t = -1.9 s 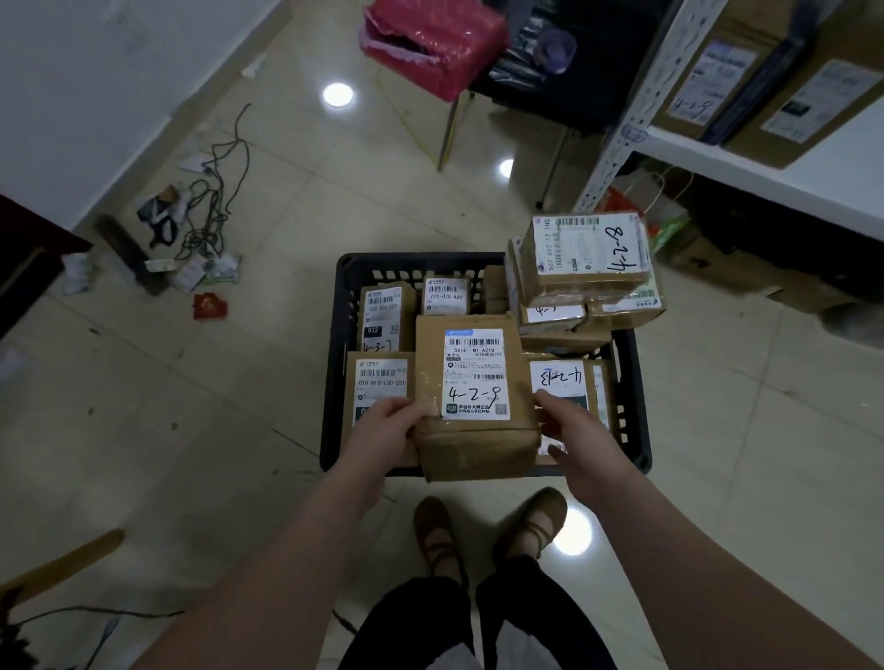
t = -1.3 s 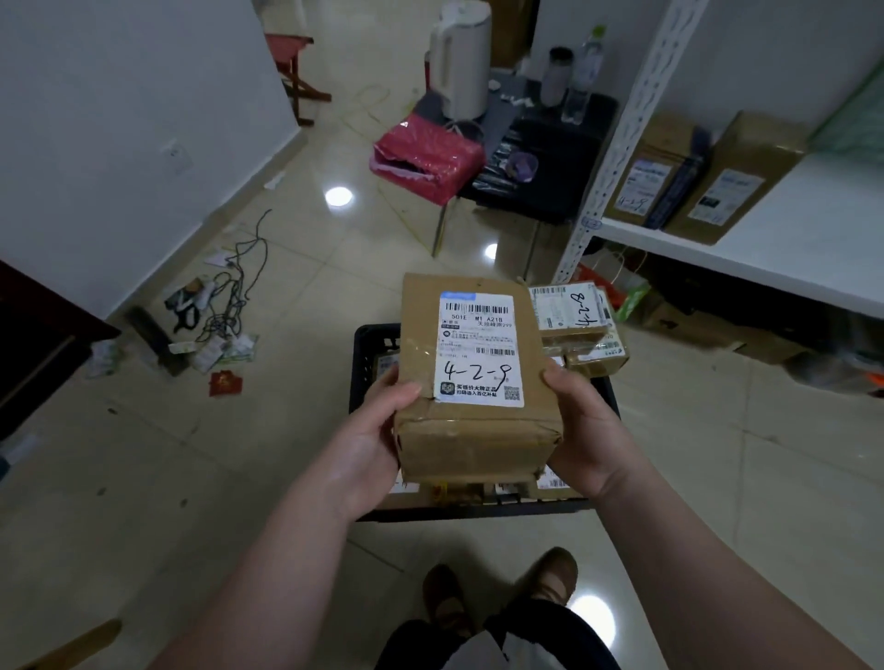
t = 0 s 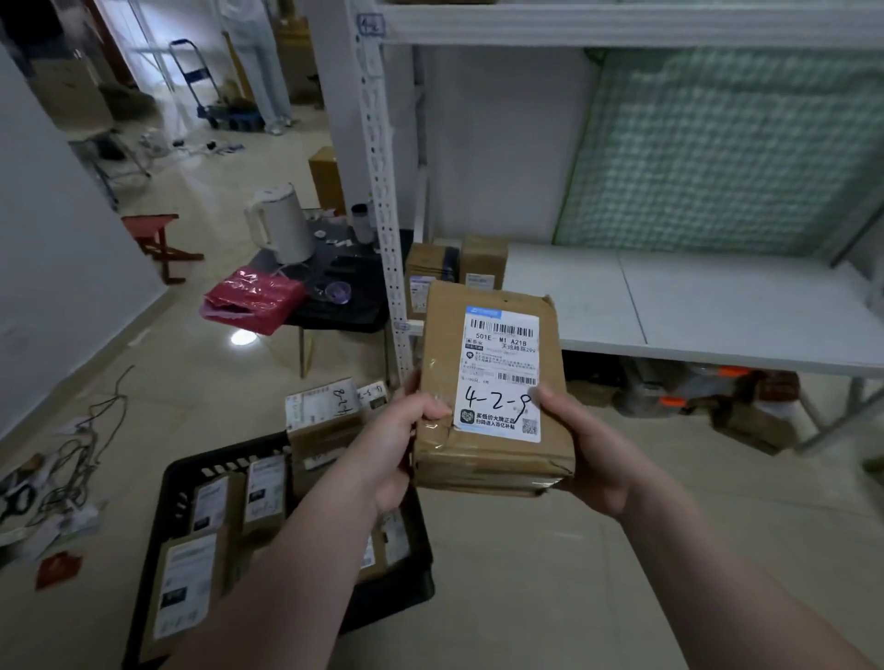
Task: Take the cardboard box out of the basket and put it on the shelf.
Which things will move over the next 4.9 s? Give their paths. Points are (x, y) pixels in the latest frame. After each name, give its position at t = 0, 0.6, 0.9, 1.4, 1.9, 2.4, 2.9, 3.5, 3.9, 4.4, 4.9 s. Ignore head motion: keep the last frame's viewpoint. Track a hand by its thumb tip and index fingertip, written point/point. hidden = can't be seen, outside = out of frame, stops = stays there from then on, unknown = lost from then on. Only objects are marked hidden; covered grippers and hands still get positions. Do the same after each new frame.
cardboard box marked 4-2-9: (492, 387) (634, 116) outside outside outside outside outside outside outside outside outside
left hand: (454, 412)/(455, 383) (589, 142)/(592, 121) (590, 2)/outside outside outside outside outside outside outside stops
right hand: (524, 392)/(509, 390) (676, 139)/(643, 143) outside outside outside outside outside outside outside outside outside

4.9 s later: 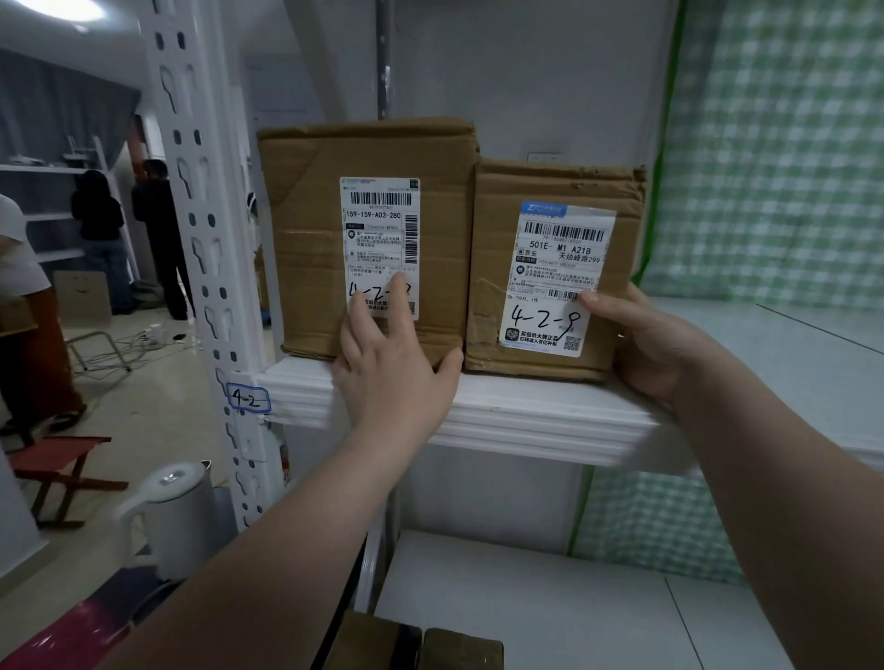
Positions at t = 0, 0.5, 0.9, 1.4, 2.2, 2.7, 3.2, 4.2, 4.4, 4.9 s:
cardboard box marked 4-2-9: (552, 271) (555, 273) (537, 312) stops
left hand: (457, 342)/(393, 269) (454, 350)/(399, 288) (455, 400)/(447, 364) outside unknown
right hand: (579, 305)/(569, 266) (555, 336)/(580, 291) (622, 366)/(620, 360) outside unknown

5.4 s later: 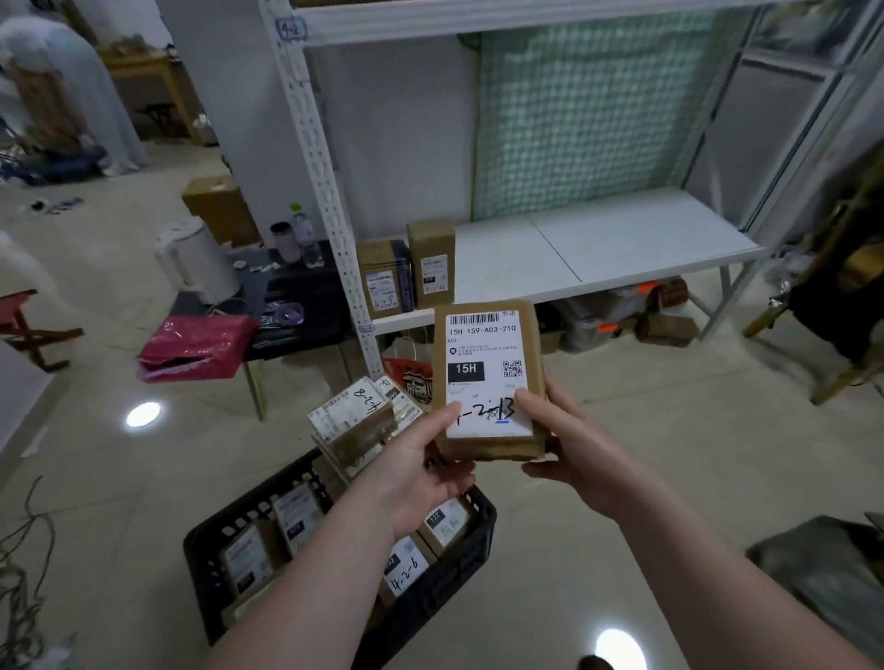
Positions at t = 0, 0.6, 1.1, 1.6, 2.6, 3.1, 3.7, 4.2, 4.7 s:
cardboard box marked 4-2-13: (488, 378) (673, 297) (643, 219) (575, 55) outside outside outside outside outside
left hand: (466, 409)/(473, 417) (680, 306)/(664, 332) (648, 229)/(612, 241) (571, 60)/(553, 67) (502, 3)/(481, 3) (494, 11)/(479, 9) (493, 14)/(480, 7) (493, 16)/(481, 6) (489, 36)/(480, 6)
right hand: (510, 396)/(518, 357) (720, 329)/(709, 282) (700, 234)/(665, 224) (598, 72)/(596, 71) outside outside outside outside outside

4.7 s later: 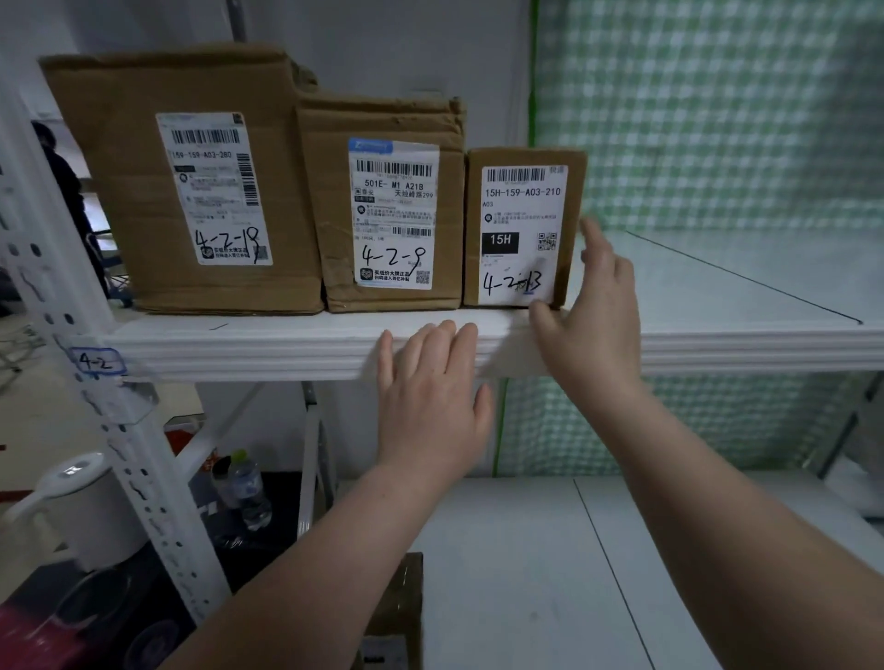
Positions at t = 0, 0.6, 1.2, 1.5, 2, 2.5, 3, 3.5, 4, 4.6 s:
left hand: (480, 390)/(467, 337) outside unknown
right hand: (540, 299)/(586, 214) outside unknown

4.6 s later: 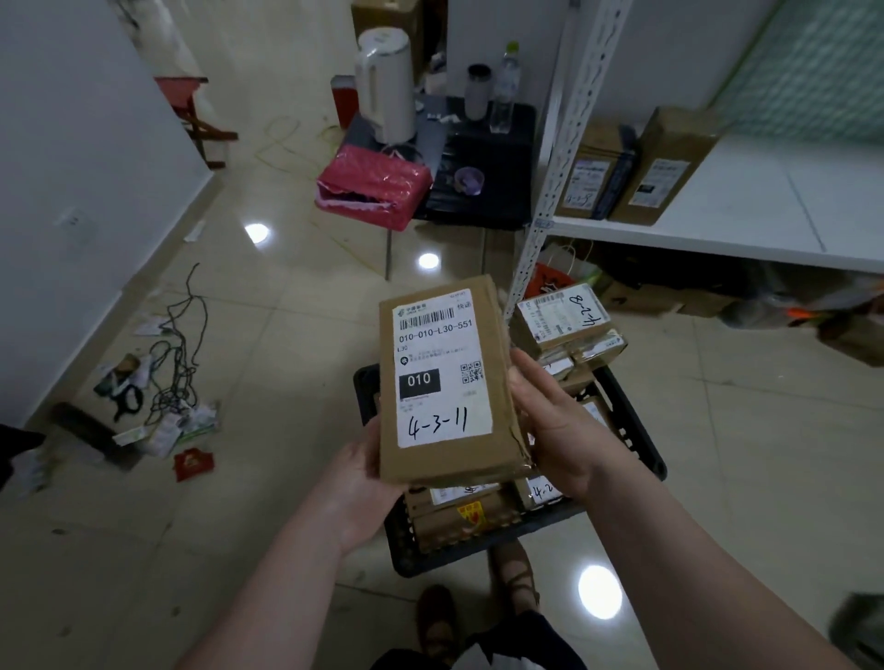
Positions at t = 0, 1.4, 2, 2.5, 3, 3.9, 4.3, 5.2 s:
cardboard box marked 4-3-11: (449, 383) outside outside outside outside (753, 192) (710, 200) (693, 190)
left hand: (409, 421)/(404, 408) outside outside outside (877, 188)/(878, 196) (740, 195)/(739, 189) (705, 210)/(698, 207) (679, 233)/(679, 223)
right hand: (507, 379)/(504, 346) outside outside outside outside/(870, 220) (780, 218)/(770, 174) (707, 231)/(710, 211) (689, 228)/(694, 212)

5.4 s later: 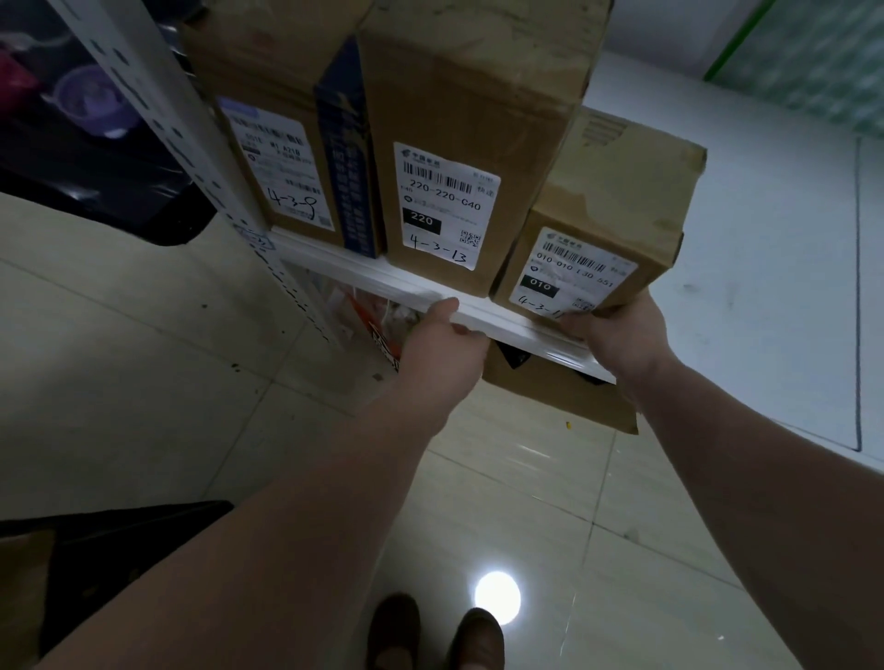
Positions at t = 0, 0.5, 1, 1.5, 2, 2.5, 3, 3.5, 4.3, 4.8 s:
cardboard box marked 4-3-11: (599, 232) (594, 219) (577, 247) stops
left hand: (480, 331)/(478, 297) (495, 339)/(478, 300) (421, 446)/(431, 427) unknown
right hand: (557, 324)/(589, 277) (566, 312)/(587, 283) (574, 387)/(588, 347) outside unknown

